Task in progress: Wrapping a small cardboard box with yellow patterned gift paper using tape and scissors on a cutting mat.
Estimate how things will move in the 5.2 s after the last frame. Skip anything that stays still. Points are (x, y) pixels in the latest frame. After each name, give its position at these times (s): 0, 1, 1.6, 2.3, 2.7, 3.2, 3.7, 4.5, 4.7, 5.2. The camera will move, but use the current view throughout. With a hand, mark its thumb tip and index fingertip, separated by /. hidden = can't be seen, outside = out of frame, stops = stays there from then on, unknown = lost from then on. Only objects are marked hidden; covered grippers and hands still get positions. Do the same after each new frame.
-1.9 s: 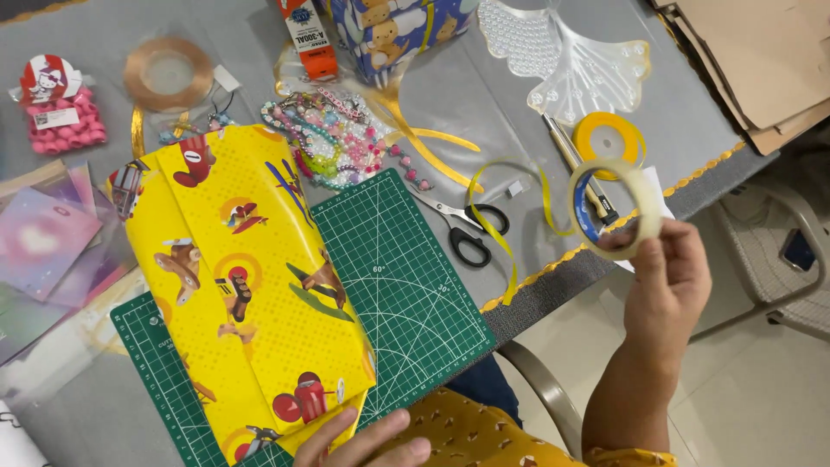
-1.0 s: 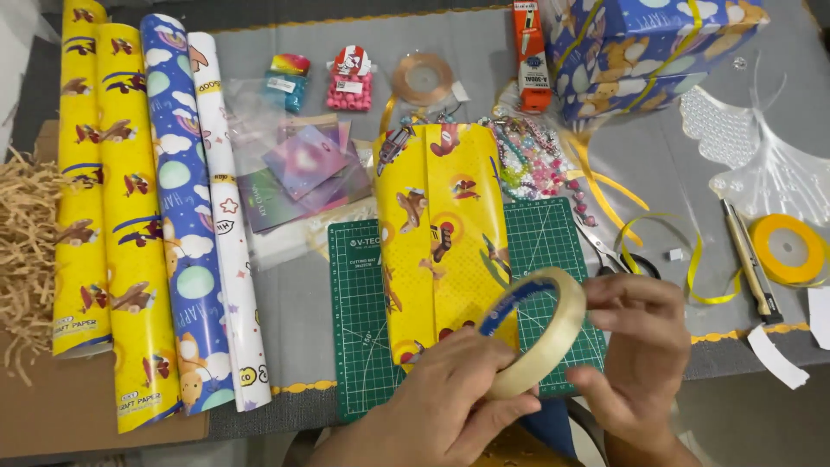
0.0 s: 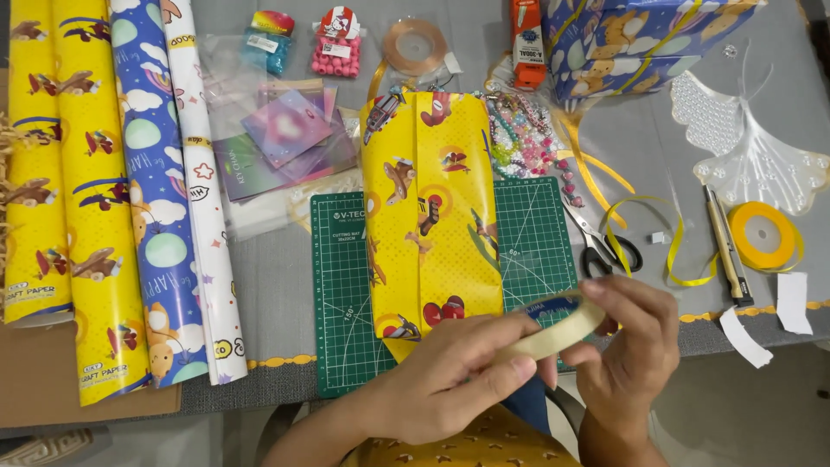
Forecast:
clear tape roll with blue core: (550, 327) (548, 333) (554, 343) (626, 364) (553, 318) (552, 345) (538, 353) (538, 343) (531, 376) (548, 302)
left hand: (534, 360)/(552, 379) (531, 364)/(505, 391) (530, 384)/(501, 403) (515, 343)/(521, 307) (535, 341)/(556, 355) (539, 350)/(546, 384) (529, 361)/(526, 390) (524, 369)/(522, 391) (525, 398)/(501, 405) (543, 347)/(560, 335)
right hand: (571, 358)/(591, 288) (575, 304)/(582, 299) (594, 294)/(579, 299) (738, 426)/(691, 379) (555, 367)/(557, 358) (599, 337)/(560, 327) (581, 343)/(546, 336) (594, 321)/(554, 322) (587, 379)/(560, 376) (532, 394)/(541, 360)

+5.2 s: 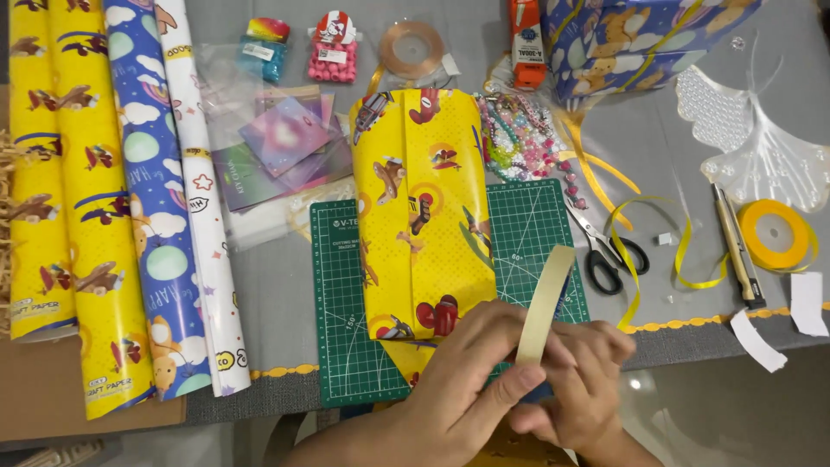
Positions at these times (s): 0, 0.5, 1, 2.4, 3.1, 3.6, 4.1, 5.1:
clear tape roll with blue core: (545, 311) (550, 350) (542, 362) (550, 374) (483, 316) (499, 369) (473, 380) (466, 384)
left hand: (535, 362)/(556, 347) (535, 381)/(552, 411) (528, 391)/(510, 414) (539, 422)/(553, 425) (533, 387)/(540, 339) (540, 435)/(565, 349) (525, 420)/(537, 314) (528, 425)/(525, 311)
right hand: (530, 404)/(541, 367) (595, 349)/(561, 318) (581, 363)/(557, 346) (596, 360)/(569, 335) (552, 374)/(555, 365) (597, 379)/(583, 387) (606, 367)/(588, 351) (565, 379)/(549, 395)

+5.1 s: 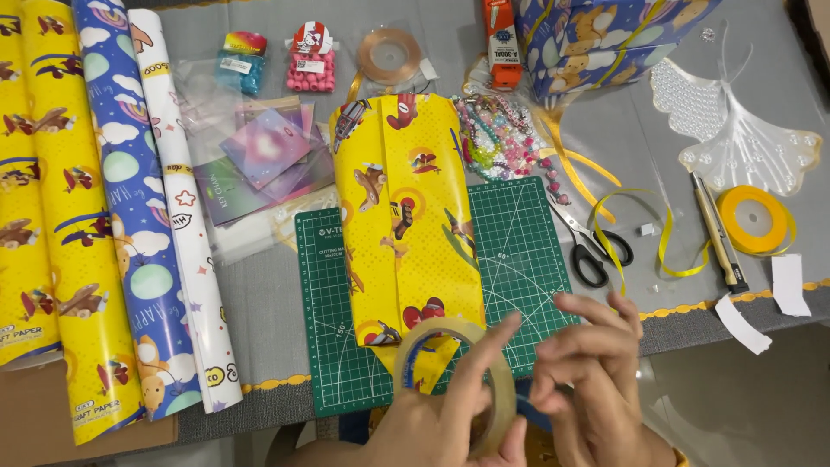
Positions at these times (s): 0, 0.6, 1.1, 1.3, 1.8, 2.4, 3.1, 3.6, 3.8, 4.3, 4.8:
clear tape roll with blue core: (454, 388) (466, 402) (445, 391) (450, 391) (449, 395) (458, 394) (465, 398) (464, 399) (467, 404) (558, 363) (618, 237)
black-handled scissors: (587, 243) (587, 243) (587, 243) (600, 233) (620, 256) (569, 406) (573, 412) (572, 413) (594, 414) (636, 349) (655, 283)
left hand: (516, 426)/(509, 312) (518, 433)/(534, 360) (487, 422)/(504, 349) (487, 426)/(505, 353) (489, 424)/(510, 357) (497, 423)/(525, 348) (499, 428)/(536, 360) (502, 430)/(536, 355) (508, 437)/(534, 346) (548, 436)/(502, 299) (404, 368)/(408, 319)
right hand: (550, 378)/(536, 394) (542, 366)/(545, 366) (618, 270)/(610, 256) (609, 259)/(611, 239) (631, 276)/(622, 249) (581, 453)/(537, 393) (597, 444)/(542, 394) (603, 432)/(550, 392) (617, 441)/(562, 406) (613, 362)/(621, 340) (643, 313)/(662, 262)

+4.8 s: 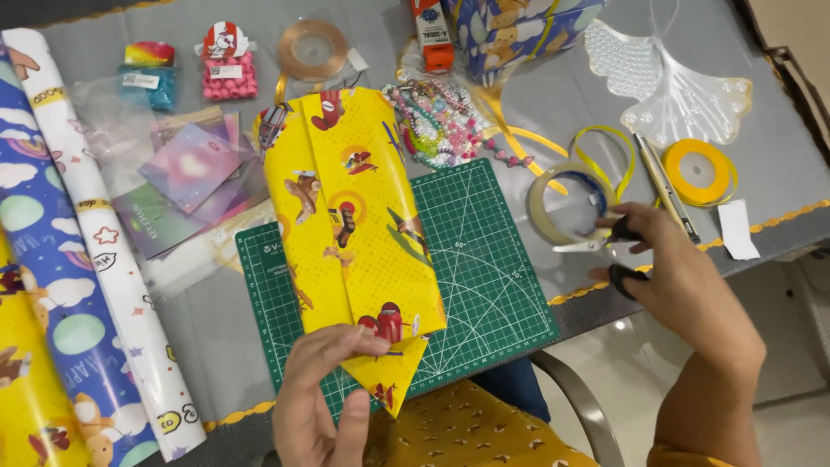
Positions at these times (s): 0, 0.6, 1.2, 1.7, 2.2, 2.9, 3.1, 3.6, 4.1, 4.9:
left hand: (355, 384)/(356, 331) (406, 368)/(430, 338) (343, 361)/(390, 360) (336, 381)/(372, 369) (332, 364)/(320, 308) (348, 346)/(347, 313) (340, 349)/(346, 315) (355, 344)/(360, 312) (366, 332)/(364, 304) (378, 352)/(377, 336)
right hand: (601, 280)/(613, 228) (452, 361)/(446, 323) (400, 376)/(397, 357) (412, 397)/(416, 401) (421, 351)/(418, 291) (407, 399)/(391, 424) (399, 391)/(385, 400) (410, 375)/(408, 371) (405, 350)/(400, 340) (406, 352)/(420, 317)

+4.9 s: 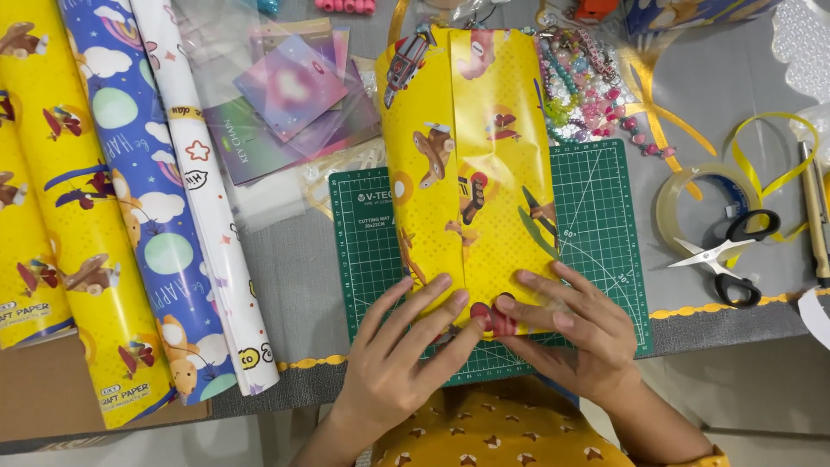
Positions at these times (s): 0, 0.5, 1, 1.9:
left hand: (474, 332)/(482, 318) (481, 337)/(475, 331) (479, 357)/(473, 341) (484, 361)/(485, 341)
right hand: (501, 338)/(556, 315) (491, 349)/(542, 316) (490, 342)/(506, 285) (517, 309)/(527, 266)

